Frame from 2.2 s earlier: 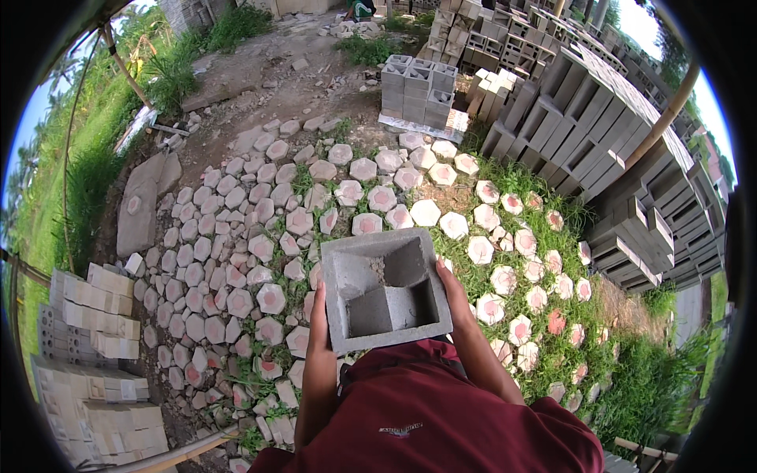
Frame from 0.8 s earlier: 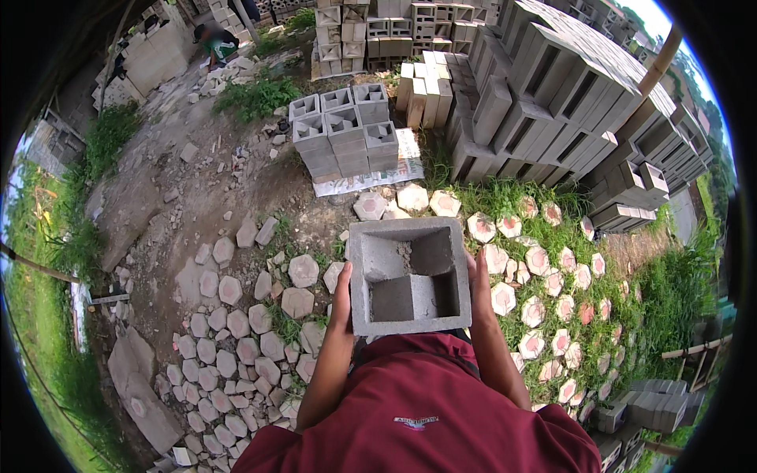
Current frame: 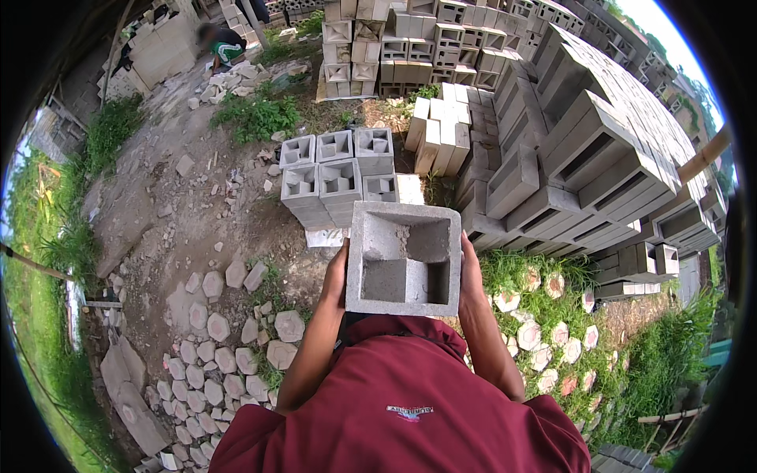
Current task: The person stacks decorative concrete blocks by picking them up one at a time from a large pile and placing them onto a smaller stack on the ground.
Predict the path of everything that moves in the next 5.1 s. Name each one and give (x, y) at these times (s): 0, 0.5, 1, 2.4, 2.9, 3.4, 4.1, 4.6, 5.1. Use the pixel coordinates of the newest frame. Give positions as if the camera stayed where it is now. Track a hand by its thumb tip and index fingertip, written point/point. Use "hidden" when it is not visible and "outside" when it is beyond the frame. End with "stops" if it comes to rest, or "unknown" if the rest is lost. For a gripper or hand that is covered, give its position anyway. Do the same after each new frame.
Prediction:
gray square decorative concrete block: (405, 258) (410, 194) (412, 154) (389, 194) (384, 194) (383, 195) (387, 195) (372, 178) (372, 178)
left hand: (344, 241)/(368, 244) (361, 178)/(377, 182) (374, 141)/(380, 146) (369, 210)/(371, 201) (361, 208)/(366, 203) (361, 212)/(366, 209) (366, 207)/(368, 202) (363, 199)/(368, 196) (355, 192)/(357, 190)
right hand: (464, 234)/(436, 236) (441, 169)/(434, 180) (432, 148)/(426, 147) (405, 194)/(404, 193) (400, 194)/(398, 192) (397, 176)/(397, 188) (401, 178)/(393, 186) (395, 165)/(394, 180) (367, 154)/(368, 164)

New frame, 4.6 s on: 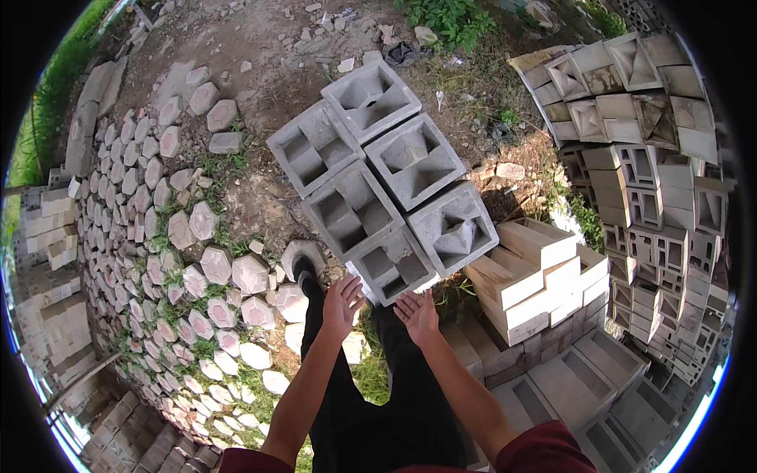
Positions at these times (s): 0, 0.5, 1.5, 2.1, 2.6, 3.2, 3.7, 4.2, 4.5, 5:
left hand: (335, 282)/(352, 276) (268, 351)/(287, 336) (187, 454)/(185, 441) (152, 445)/(149, 436) (162, 460)/(160, 454) outside/(165, 472) outside outside outside outside
right hand: (429, 290)/(407, 292) (370, 319)/(354, 322) (149, 422)/(158, 423) (119, 408)/(125, 407) (140, 436)/(144, 434) (145, 457)/(148, 457) (142, 468)/(144, 466) (149, 471)/(151, 469) outside outside

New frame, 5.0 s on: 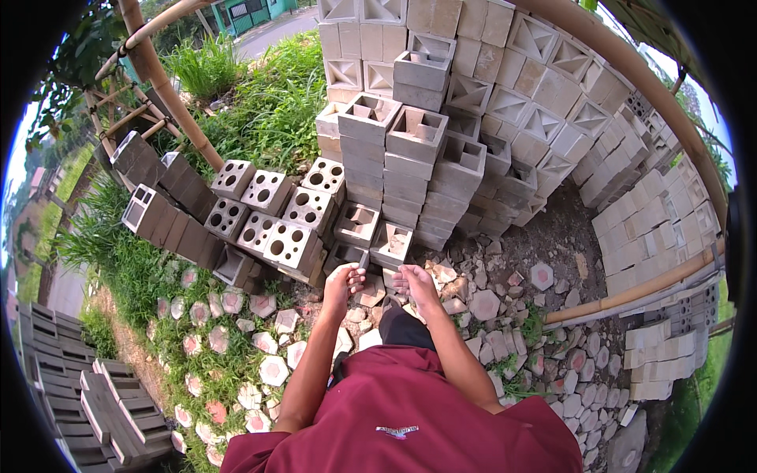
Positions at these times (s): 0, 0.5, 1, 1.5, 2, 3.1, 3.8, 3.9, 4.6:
gray square decorative concrete block: (418, 131) (418, 131) (414, 129) (417, 134) (410, 183) (497, 319) outside outside outside
left hand: (349, 267)/(357, 266) (361, 183)/(370, 184) (388, 150)/(393, 154) (384, 167)/(392, 173) (366, 193)/(388, 201) (477, 270)/(494, 284) (543, 443)/(522, 456) (541, 455)/(519, 467) outside
right hand: (404, 267)/(400, 270) (404, 183)/(409, 183) (412, 154)/(417, 138) (415, 155)/(418, 146) (414, 204)/(418, 190) (524, 353)/(513, 345) outside outside outside

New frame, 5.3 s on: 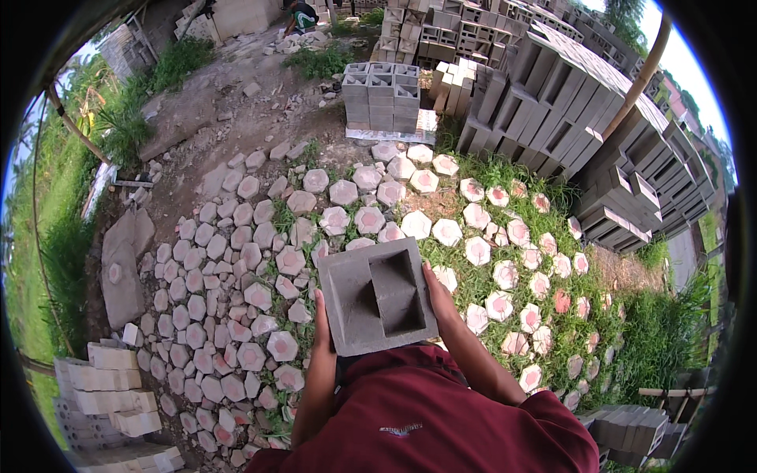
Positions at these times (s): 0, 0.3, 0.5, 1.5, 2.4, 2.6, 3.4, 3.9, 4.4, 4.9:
gray square decorative concrete block: (377, 296) (382, 238) (375, 184) (380, 75) (401, 57) (403, 53) (417, 64) (418, 86) (413, 95) (410, 94)
left hand: (314, 290)/(341, 280) (326, 228)/(352, 226) (331, 175)/(351, 177) (348, 70)/(361, 77) (381, 55)/(387, 62) (384, 50)/(389, 58) (395, 65)/(400, 72) (399, 96)/(403, 95) (395, 106)/(396, 105) (391, 104)/(393, 103)
right hand: (428, 264)/(409, 278) (430, 213)/(416, 228) (419, 164)/(410, 181) (406, 65)/(399, 78) (413, 52)/(414, 62) (415, 48)/(415, 59) (425, 60)/(427, 69) (426, 83)/(427, 89) (422, 92)/(422, 97) (418, 91)/(419, 96)

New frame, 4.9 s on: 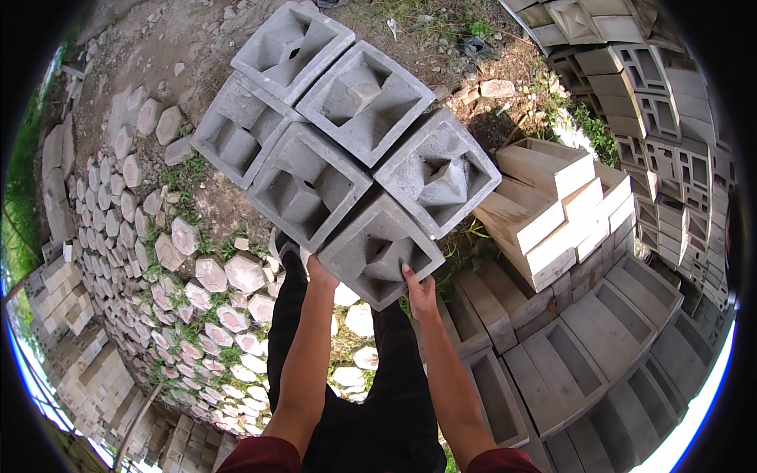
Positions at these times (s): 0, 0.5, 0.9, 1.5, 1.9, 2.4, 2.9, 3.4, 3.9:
left hand: (317, 240)/(333, 228) (312, 237)/(333, 225) (318, 239)/(337, 226) (318, 239)/(336, 225) (316, 237)/(336, 223) (282, 287)/(306, 267) (217, 394)/(233, 375) (210, 471)/(209, 460) (241, 470)/(236, 458)
right hand: (407, 267)/(408, 260) (437, 262)/(412, 251) (441, 245)/(419, 232) (459, 249)/(433, 233) (453, 235)/(431, 220) (421, 276)/(398, 277) (308, 366)/(296, 356) (198, 430)/(201, 426) (183, 454)/(191, 453)

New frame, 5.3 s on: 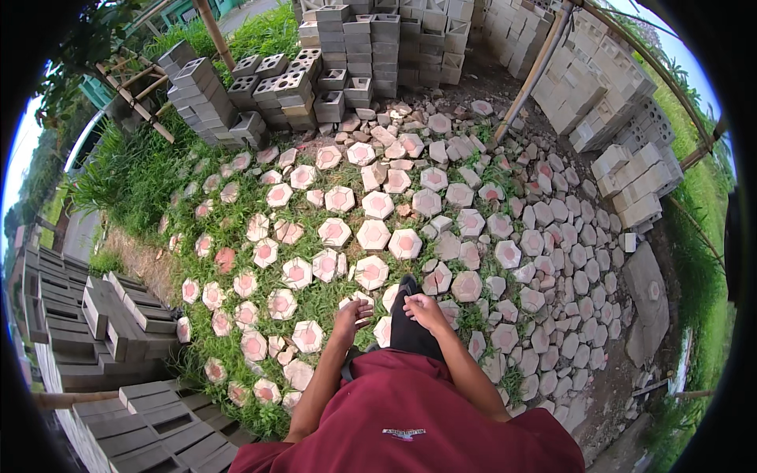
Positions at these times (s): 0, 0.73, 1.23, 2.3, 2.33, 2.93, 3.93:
left hand: (357, 298)/(367, 299) (373, 172)/(381, 175) (338, 103)/(346, 106) (323, 55)/(327, 57) (322, 56)/(326, 58) (318, 62)/(322, 62) (330, 93)/(334, 94)
right hand: (406, 297)/(406, 301) (411, 167)/(409, 176) (378, 104)/(377, 111) (340, 51)/(342, 54) (339, 51)/(341, 54) (332, 55)/(333, 56) (331, 87)/(334, 86)

